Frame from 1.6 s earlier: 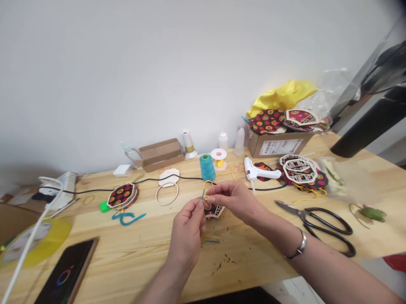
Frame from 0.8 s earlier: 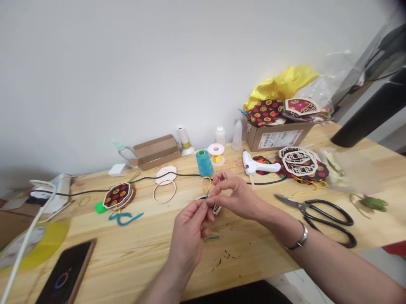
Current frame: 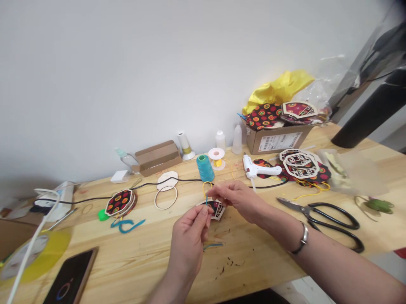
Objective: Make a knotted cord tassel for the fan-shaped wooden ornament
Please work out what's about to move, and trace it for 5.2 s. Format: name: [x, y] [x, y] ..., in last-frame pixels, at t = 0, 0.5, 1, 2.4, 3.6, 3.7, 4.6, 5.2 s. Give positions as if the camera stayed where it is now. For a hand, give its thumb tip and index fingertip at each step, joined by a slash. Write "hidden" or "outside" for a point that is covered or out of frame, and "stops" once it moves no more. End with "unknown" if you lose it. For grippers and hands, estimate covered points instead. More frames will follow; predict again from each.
teal cord: [207, 203] [211, 210] [211, 208] [210, 227] [212, 268] [212, 268] [211, 269] [208, 266]
left hand: [209, 207]/[213, 213] [215, 211]/[218, 222] [213, 211]/[218, 214] [212, 210]/[216, 216] [215, 218]/[218, 222] [215, 219]/[219, 223] [212, 218]/[215, 221] [215, 214]/[216, 219]
right hand: [213, 185]/[208, 197] [209, 208]/[212, 210] [223, 186]/[226, 192] [220, 267]/[217, 277] [216, 214]/[211, 221] [217, 205]/[215, 212] [240, 194]/[241, 200] [235, 183]/[232, 189]

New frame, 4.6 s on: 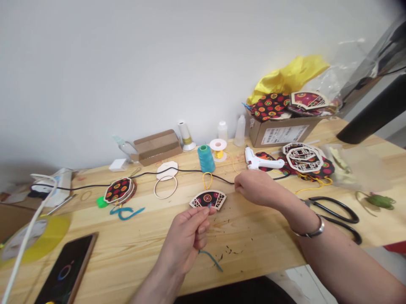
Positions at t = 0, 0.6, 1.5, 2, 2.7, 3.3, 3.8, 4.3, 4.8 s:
teal cord: [210, 256] [207, 254] [207, 255] [207, 257] [206, 256] [204, 255] [210, 263] [212, 265] [206, 264]
black-handled scissors: [322, 213] [322, 213] [322, 213] [322, 213] [322, 213] [322, 213] [322, 213] [322, 213] [324, 223]
left hand: [212, 208]/[215, 211] [215, 204]/[216, 209] [205, 207]/[210, 205] [204, 207]/[209, 205] [204, 207]/[208, 205] [206, 203]/[212, 209] [218, 215]/[223, 222] [220, 215]/[222, 220] [210, 209]/[214, 211]
right hand: [241, 185]/[241, 191] [236, 175]/[233, 181] [223, 191]/[220, 196] [235, 187]/[233, 193] [236, 164]/[232, 168] [231, 171]/[227, 178] [217, 211]/[217, 217] [222, 204]/[221, 211] unknown

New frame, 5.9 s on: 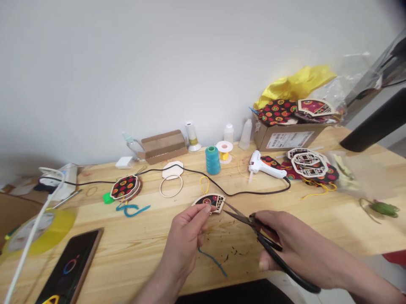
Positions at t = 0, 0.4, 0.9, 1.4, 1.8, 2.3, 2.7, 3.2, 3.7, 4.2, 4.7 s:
teal cord: [209, 256] [211, 256] [213, 257] [206, 258] [194, 273] [208, 240] [222, 241] [230, 231] [219, 264] [209, 260] [208, 245]
black-handled scissors: [265, 239] [255, 236] [252, 232] [261, 239] [305, 229] [313, 217] stops
left hand: [211, 205]/[215, 208] [216, 209]/[221, 211] [218, 209]/[224, 209] [210, 207]/[214, 209] [179, 204]/[205, 210] [180, 216]/[219, 208] [198, 217]/[227, 206] [232, 226]/[237, 221] [238, 226]/[237, 233] [225, 207]/[224, 214] [210, 200]/[210, 206]
right hand: [256, 263]/[265, 245] [242, 254]/[259, 245] [239, 246]/[251, 248] [251, 257]/[266, 258] [310, 233]/[309, 233] [263, 228]/[255, 223] [224, 250]/[217, 238] [233, 226]/[239, 236] [234, 221]/[240, 232] [244, 194]/[244, 201] [231, 217]/[232, 220]

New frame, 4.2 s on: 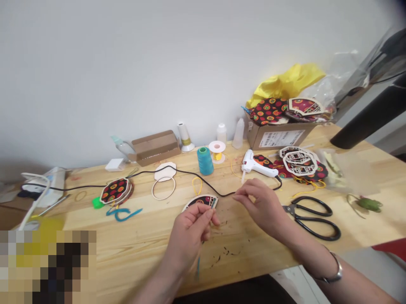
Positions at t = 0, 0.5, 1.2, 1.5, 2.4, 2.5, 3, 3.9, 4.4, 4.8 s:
teal cord: [199, 264] [198, 249] [206, 248] [208, 248] [209, 247] [208, 248] [207, 247] [203, 247] stops
left hand: [215, 210]/[215, 217] [201, 204]/[201, 209] [215, 207]/[217, 209] [214, 206]/[219, 206] [213, 205]/[216, 205] [212, 205]/[216, 205] [213, 210]/[215, 207] [210, 205]/[213, 213] stops
right hand: [236, 195]/[236, 202] [224, 218]/[224, 221] [224, 213]/[222, 222] [220, 212]/[217, 220] [218, 210]/[213, 216] [217, 210]/[214, 217] [216, 212]/[212, 218] [207, 208]/[207, 209] [208, 205]/[213, 209] [209, 203]/[213, 207]

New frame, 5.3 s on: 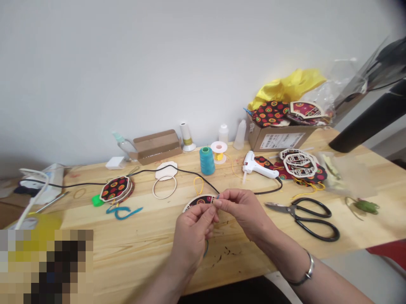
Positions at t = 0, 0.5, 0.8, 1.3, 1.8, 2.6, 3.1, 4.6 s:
teal cord: [206, 247] [207, 247] [207, 246] [206, 246] [223, 197] [225, 197] [216, 222] [195, 229]
left hand: [217, 205]/[217, 216] [219, 206]/[219, 216] [218, 207]/[217, 216] [218, 206]/[217, 219] [219, 209]/[223, 215] [217, 205]/[232, 218] [219, 204]/[221, 210] [194, 185]/[196, 191]
right hand: [214, 201]/[218, 206] [216, 200]/[218, 206] [217, 196]/[218, 206] [216, 205]/[214, 204] [221, 197]/[225, 203] [226, 183]/[231, 190] [228, 257]/[222, 270] [200, 144]/[200, 148]

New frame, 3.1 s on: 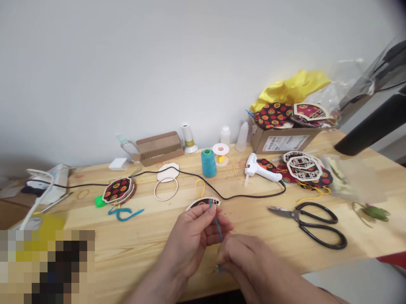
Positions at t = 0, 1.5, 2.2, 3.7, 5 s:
teal cord: [218, 226] [196, 233] [187, 265] [203, 258] [195, 256]
black-handled scissors: [307, 220] [307, 220] [307, 220] [249, 245] [263, 246]
left hand: [220, 207]/[222, 214] [195, 188]/[197, 194] [193, 208]/[197, 214] [209, 222]/[216, 228] [190, 207]/[196, 210]
right hand: [229, 263]/[223, 277] [202, 146]/[201, 150] [269, 168]/[257, 166] [242, 268]/[255, 259] [270, 249]/[270, 247]

